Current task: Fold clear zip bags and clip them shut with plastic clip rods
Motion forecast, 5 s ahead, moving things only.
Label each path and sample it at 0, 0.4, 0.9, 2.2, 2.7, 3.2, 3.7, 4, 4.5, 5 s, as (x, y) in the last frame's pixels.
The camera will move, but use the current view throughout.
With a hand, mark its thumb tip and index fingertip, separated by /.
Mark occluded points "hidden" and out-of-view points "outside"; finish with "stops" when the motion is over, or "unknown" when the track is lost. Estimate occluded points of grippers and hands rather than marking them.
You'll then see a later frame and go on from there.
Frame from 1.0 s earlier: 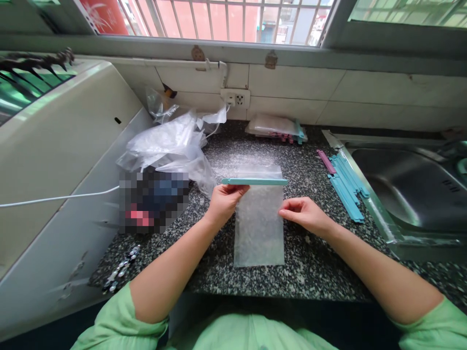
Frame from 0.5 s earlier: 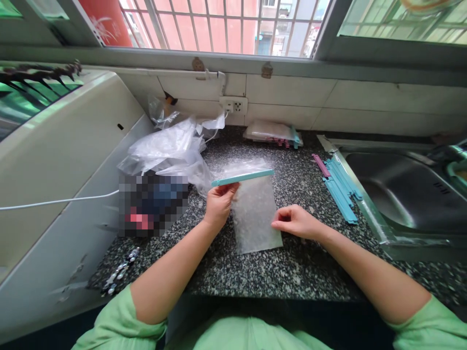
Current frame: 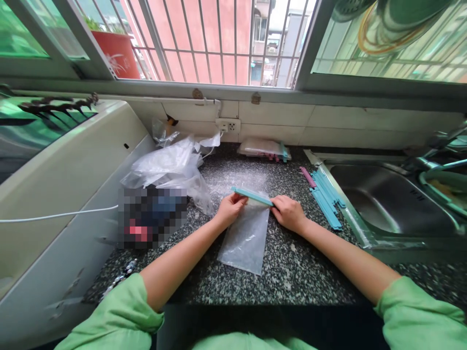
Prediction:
folded clear zip bag with blue clip rod: (247, 226) (268, 170) (267, 145) stops
clear zip bag: (162, 131) (162, 131) (162, 131) (162, 131) (155, 140) (148, 102) (238, 169) (260, 187) (265, 192) (266, 198)
left hand: (252, 196)/(248, 199) (252, 176)/(250, 175) (252, 157)/(247, 148) unknown
right hand: (272, 207)/(269, 205) (293, 169)/(294, 172) (284, 156)/(286, 161) (186, 145)/(187, 148) (160, 139)/(159, 136) (154, 118)/(157, 125) (273, 205)/(262, 201) (284, 208)/(285, 209) (291, 203)/(291, 202) (296, 203)/(295, 205)

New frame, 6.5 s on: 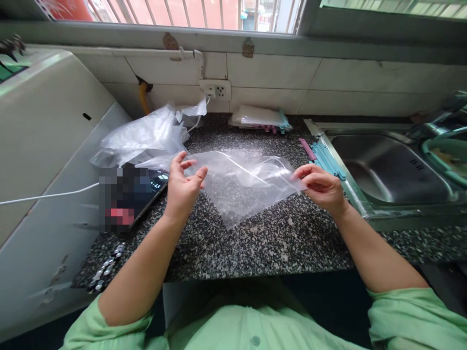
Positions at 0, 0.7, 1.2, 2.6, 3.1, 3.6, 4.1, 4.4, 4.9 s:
clear zip bag: (244, 183) (261, 185) (259, 180) (271, 173) (271, 174) (272, 174) stops
left hand: (207, 168)/(192, 152) (222, 192)/(227, 184) (228, 196)/(235, 188) (215, 187)/(224, 184) (215, 186)/(222, 182) stops
right hand: (298, 185)/(301, 192) (294, 186)/(294, 182) (275, 187)/(271, 187) (304, 179)/(301, 180) (307, 179)/(305, 181) (316, 177)/(316, 179) (321, 177)/(320, 178) (324, 177)/(324, 178) (327, 175)/(328, 176)

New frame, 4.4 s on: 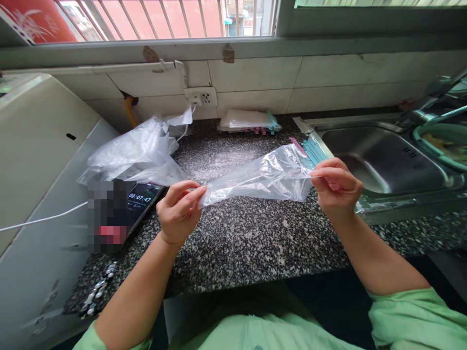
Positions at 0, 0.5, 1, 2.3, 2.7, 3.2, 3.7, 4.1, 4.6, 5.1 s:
clear zip bag: (260, 178) (261, 177) (263, 175) (236, 198) (238, 196) (248, 218) (258, 234) (250, 247) (244, 232) (238, 240)
left hand: (203, 195)/(208, 190) (201, 195)/(207, 189) (201, 194)/(206, 189) (174, 179)/(172, 184) (201, 185)/(185, 167) (213, 210)/(219, 201) (215, 204)/(219, 204) (223, 195)/(220, 200) (208, 188)/(209, 194) (211, 192)/(214, 197)
right hand: (311, 176)/(310, 178) (314, 174)/(314, 175) (317, 172)/(315, 175) (299, 179)/(293, 179) (281, 181)/(280, 193) (275, 193)/(283, 198) (279, 186)/(277, 191) (264, 191)/(263, 190) (275, 183)/(280, 186) (259, 186)/(258, 179)

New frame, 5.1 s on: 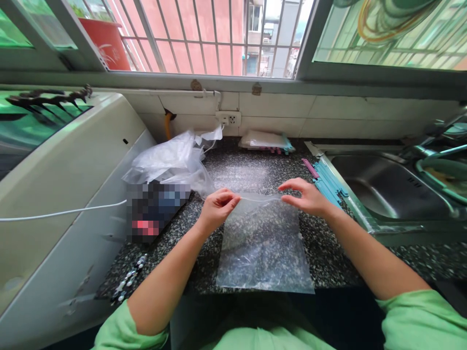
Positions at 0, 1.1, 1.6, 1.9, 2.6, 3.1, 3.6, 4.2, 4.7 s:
clear zip bag: (263, 243) (253, 247) (251, 250) (252, 252) (251, 262) (252, 261) (251, 254) (250, 256) (251, 251)
left hand: (241, 198)/(241, 203) (235, 193)/(230, 199) (241, 198)/(236, 202) (242, 199)/(237, 204) (247, 207)/(244, 210) (246, 208)/(245, 211) (244, 206)/(241, 206) stops
right hand: (280, 198)/(278, 191) (261, 201)/(265, 205) (259, 203)/(262, 206) (260, 203)/(262, 207) (253, 208)/(255, 211) (251, 208)/(252, 211) (257, 204)/(259, 208) (255, 206)/(256, 208) (258, 202)/(260, 207)

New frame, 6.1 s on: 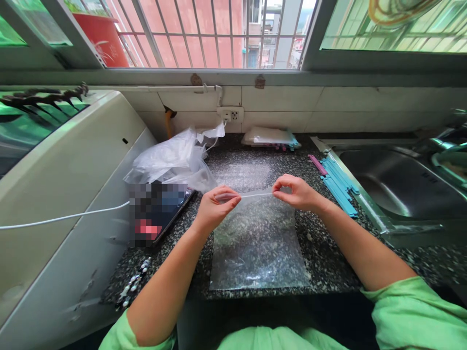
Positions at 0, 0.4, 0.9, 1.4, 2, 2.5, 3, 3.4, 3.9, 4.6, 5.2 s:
clear zip bag: (258, 241) (255, 235) (254, 232) (256, 230) (258, 239) (261, 243) (259, 205) (264, 185) (274, 204) (260, 184) (261, 203)
left hand: (243, 197)/(240, 201) (239, 195)/(235, 197) (237, 193)/(234, 196) (237, 194)/(233, 195) (242, 198)/(239, 201) (246, 200)/(242, 202) (224, 183)/(223, 185) (228, 184)/(228, 182) (241, 196)/(239, 197) (226, 185)/(225, 181) (216, 191)/(222, 188)
right hand: (275, 192)/(276, 195) (283, 187)/(284, 190) (285, 186)/(286, 188) (284, 184)/(284, 185) (277, 192)/(277, 194) (273, 194)/(275, 197) (282, 180)/(281, 178) (294, 171)/(292, 173) (307, 176)/(305, 176) (291, 185)/(295, 184) (297, 184)/(297, 185)

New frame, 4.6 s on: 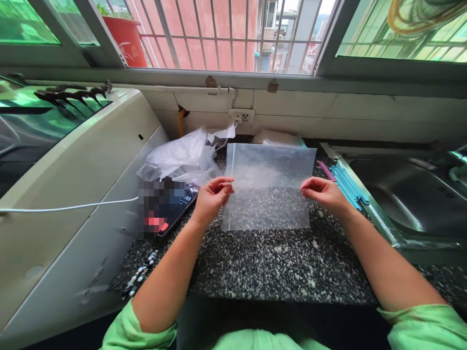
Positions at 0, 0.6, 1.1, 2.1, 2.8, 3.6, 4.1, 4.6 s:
clear zip bag: (268, 187) (268, 206) (263, 214) (270, 250) (282, 253) (268, 263) (267, 248) (276, 215)
left hand: (235, 185)/(234, 181) (225, 191)/(230, 188) (233, 191)/(232, 189) (252, 207)/(254, 198) (258, 213)/(252, 214) (262, 215)/(254, 217) (265, 215)/(254, 220) (263, 219)/(250, 224)
right hand: (299, 191)/(303, 190) (305, 189)/(305, 190) (303, 194)/(298, 194) (277, 233)/(281, 237) (274, 220)/(282, 227) (275, 215)/(279, 219) (281, 204)/(285, 210) (300, 185)/(301, 190)

